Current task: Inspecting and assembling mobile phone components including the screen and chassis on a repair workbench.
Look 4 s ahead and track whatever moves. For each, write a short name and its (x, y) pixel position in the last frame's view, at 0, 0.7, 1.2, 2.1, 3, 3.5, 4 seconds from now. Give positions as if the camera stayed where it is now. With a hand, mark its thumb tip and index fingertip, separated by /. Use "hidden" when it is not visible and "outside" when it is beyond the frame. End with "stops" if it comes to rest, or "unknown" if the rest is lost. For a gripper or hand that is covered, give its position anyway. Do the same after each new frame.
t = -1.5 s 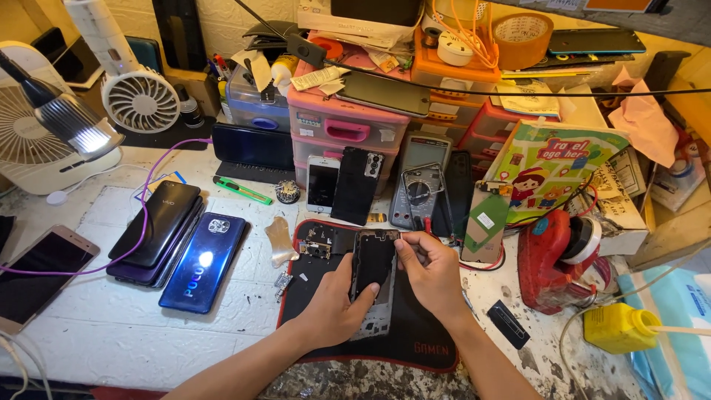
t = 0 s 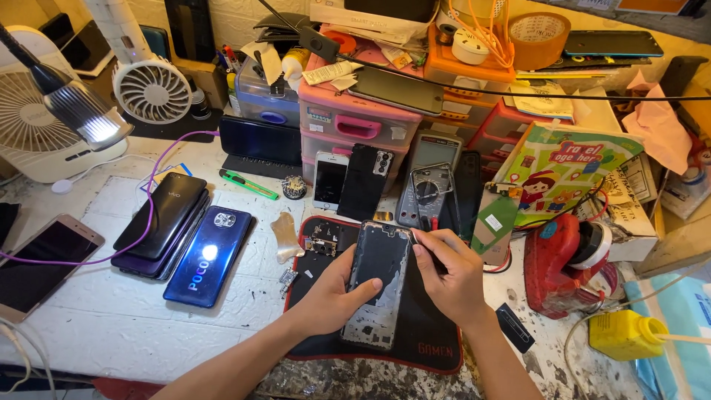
disassembled phone chassis: (375, 284) (375, 279) (376, 279) (365, 308) (370, 300) stops
small thin metal blade: (413, 236) (412, 236) (413, 235) (405, 259) (409, 279) stops
left hand: (381, 277)/(387, 251) (380, 274)/(384, 249) (380, 273)/(386, 247) (368, 293)/(373, 269) (371, 326)/(371, 266) stops
right hand: (418, 247)/(415, 231) (418, 245)/(412, 230) (417, 245)/(414, 231) (410, 260)/(400, 262) (411, 281)/(406, 281) stops

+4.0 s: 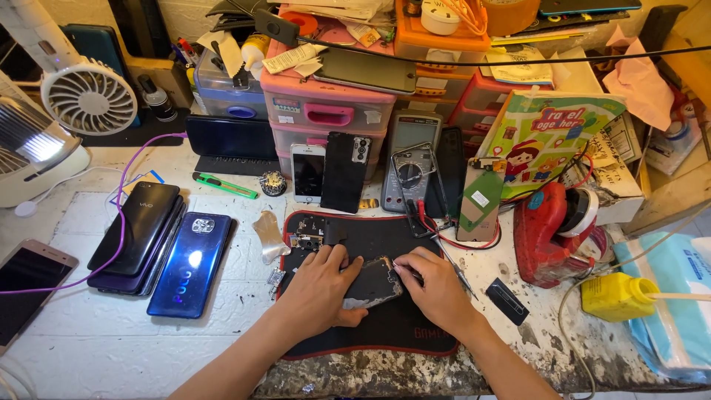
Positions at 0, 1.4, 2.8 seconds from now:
right hand: (398, 267)/(392, 264) (399, 267)/(393, 261) (395, 254)/(389, 249)

